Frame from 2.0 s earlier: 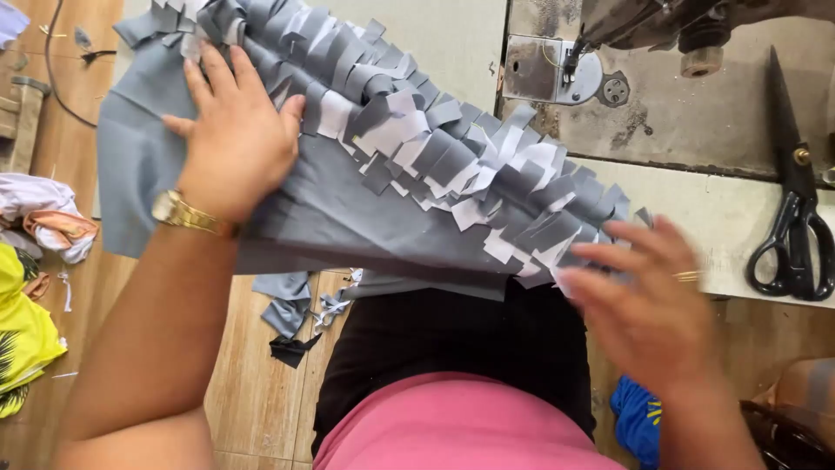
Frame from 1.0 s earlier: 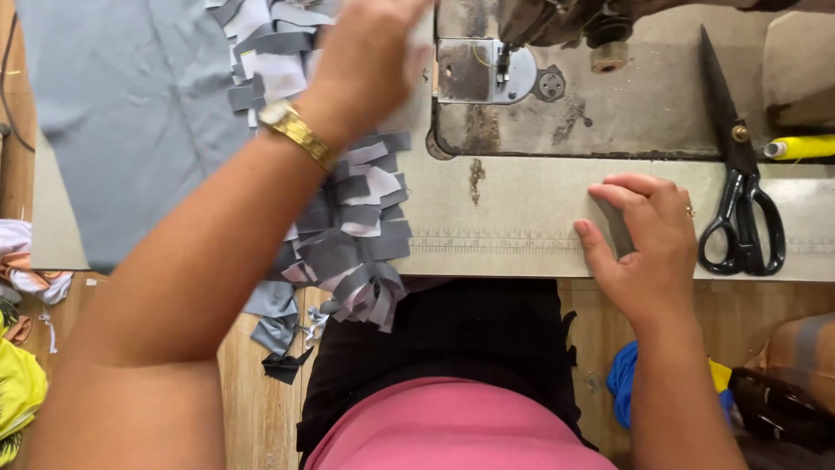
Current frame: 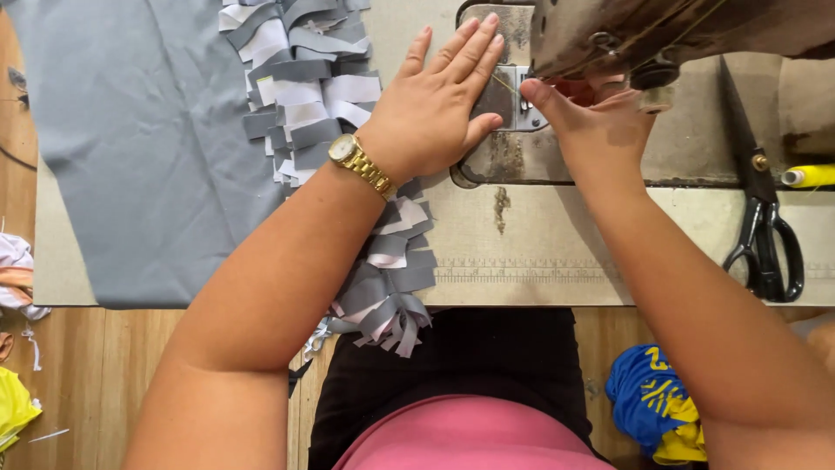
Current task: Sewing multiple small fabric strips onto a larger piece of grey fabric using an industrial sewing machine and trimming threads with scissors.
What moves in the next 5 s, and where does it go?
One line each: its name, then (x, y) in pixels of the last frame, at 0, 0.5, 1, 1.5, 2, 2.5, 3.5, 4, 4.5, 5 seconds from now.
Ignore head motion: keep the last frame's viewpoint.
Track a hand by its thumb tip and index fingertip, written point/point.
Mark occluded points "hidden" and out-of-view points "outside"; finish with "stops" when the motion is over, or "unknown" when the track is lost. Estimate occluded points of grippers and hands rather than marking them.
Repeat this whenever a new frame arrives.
yellow sewing thread: (504, 82) (509, 89) (513, 136) (562, 142) (555, 139) (562, 132) (577, 144) (565, 177) (534, 199) (535, 250)
left hand: (504, 121)/(504, 42) (505, 117)/(492, 33) (498, 88)/(479, 84) (561, 118)/(558, 122) (512, 129)/(497, 144) (520, 150)/(524, 149) (537, 166)/(530, 186) (532, 230)/(531, 248) (522, 275)/(526, 274) (519, 332)/(523, 337)
right hand: (523, 80)/(543, 86) (535, 99)/(545, 94) (533, 167)/(543, 156) (562, 172)/(562, 162) (618, 192)/(627, 93) (679, 129)/(715, 59) (660, 68)/(657, 69) (632, 83)/(637, 89) (624, 90)/(622, 90) (625, 75)/(608, 99)

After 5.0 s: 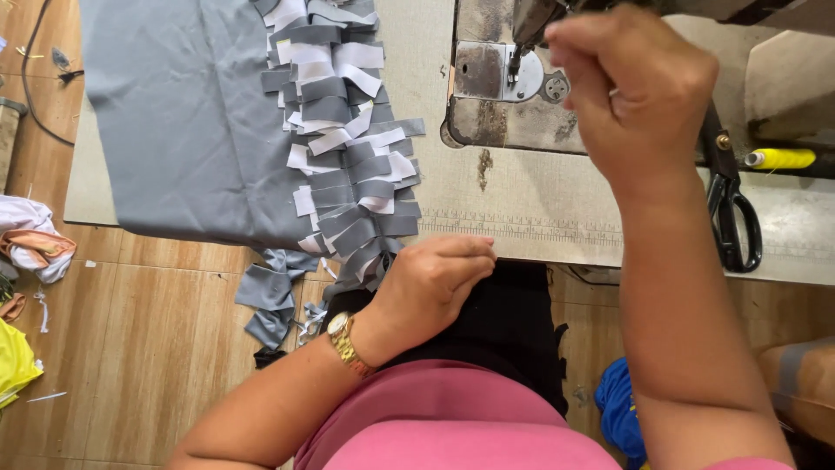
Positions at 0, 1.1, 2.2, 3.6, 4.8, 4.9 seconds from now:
yellow sewing thread: (501, 183) (454, 264) (434, 219) (488, 134) (458, 261) (461, 266)
left hand: (488, 267)/(492, 273) (432, 364)/(439, 369) (377, 242)/(392, 234) (470, 200)/(449, 219) (456, 300)/(430, 326) (447, 318)/(423, 343)
right hand: (575, 21)/(558, 38) (572, 19)/(558, 40) (476, 233)/(464, 226) (597, 7)/(589, 20) (582, 11)/(561, 24) outside/(583, 24)

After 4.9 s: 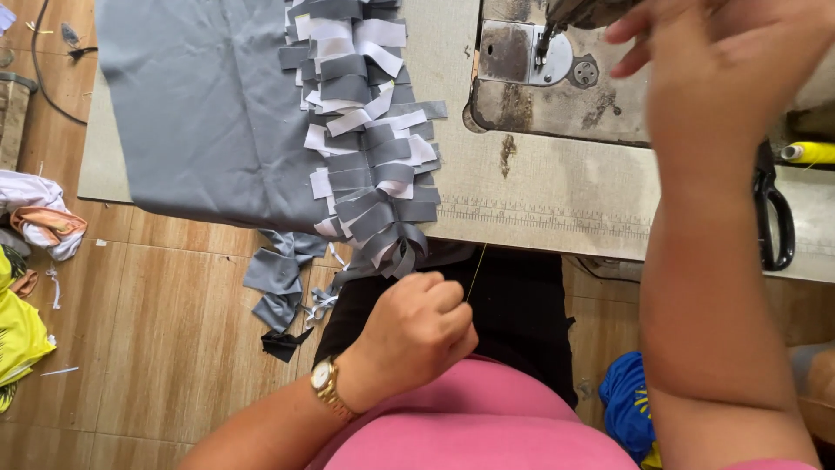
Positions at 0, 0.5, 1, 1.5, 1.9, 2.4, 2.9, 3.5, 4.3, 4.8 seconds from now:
large black scissors: (765, 170) (765, 170) (765, 170) (765, 170) (765, 170) (765, 170) (765, 170) (765, 170) (765, 155) (641, 254)
yellow sewing thread: (483, 252) (467, 254) (465, 259) (433, 276) (409, 299) (422, 252) (503, 191) (448, 185) (339, 202) (352, 233)
left hand: (466, 305)/(441, 329) (438, 327)/(418, 350) (425, 358)/(407, 374) (388, 367)/(366, 378) (357, 386)/(330, 399) (388, 234)/(381, 256) (461, 183)/(483, 179) (399, 248)/(404, 230) (311, 220)/(325, 232) (330, 248)/(342, 255)
right hand: outside outside/(605, 13) (632, 14)/(598, 46) (627, 18)/(597, 53) (580, 99)/(574, 78) (463, 288)/(450, 276) (531, 226)/(519, 217) outside (745, 239)/(776, 208) (699, 343)/(648, 311)

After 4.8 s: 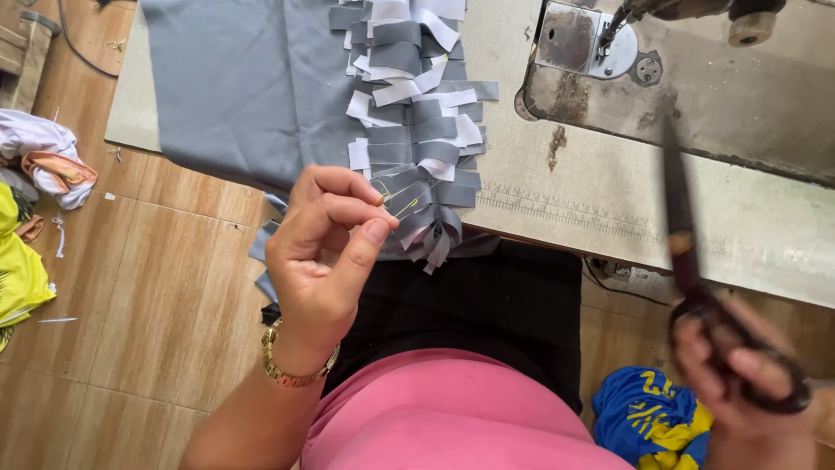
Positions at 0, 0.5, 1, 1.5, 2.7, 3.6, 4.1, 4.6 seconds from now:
large black scissors: (684, 264) (513, 301) (522, 306) (496, 270) (694, 265) (782, 166) (800, 167) (800, 167)
yellow sewing thread: (402, 205) (405, 205) (318, 200) (357, 210) hidden hidden (565, 187) (676, 205)
left hand: (378, 218)/(388, 228) (392, 216)/(392, 229) (262, 223)/(260, 226) (263, 263)/(269, 263) unknown
right hand: (745, 361)/(685, 324) (590, 384)/(539, 356) (602, 383)/(547, 363) (571, 351)/(516, 331) (704, 349)/(714, 313) (735, 243)/(762, 217) (568, 189)/(566, 185) (696, 212)/(693, 220)

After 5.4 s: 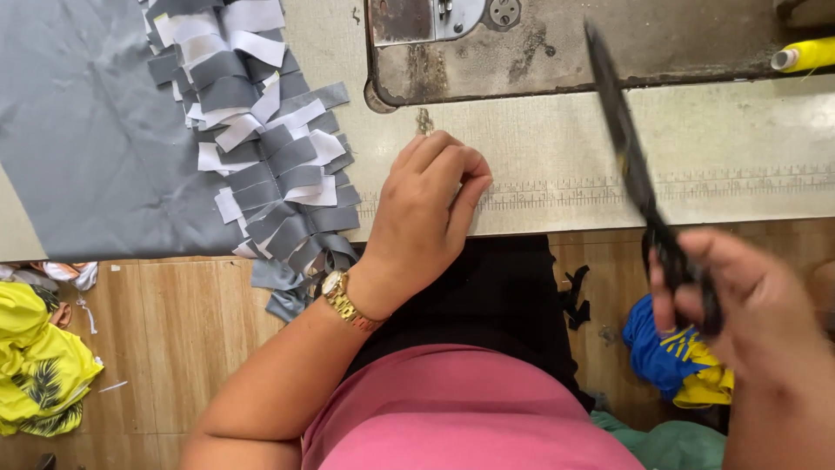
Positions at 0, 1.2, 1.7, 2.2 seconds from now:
large black scissors: (639, 189) (709, 217) (742, 103) (693, 116)
yellow sewing thread: (489, 183) (479, 159) hidden hidden
left hand: (485, 170)/(478, 183) (466, 142)/(466, 148) outside outside
right hand: (678, 290)/(665, 261) (686, 292)/(716, 280) (675, 187)/(739, 177) (652, 70)/(677, 43)

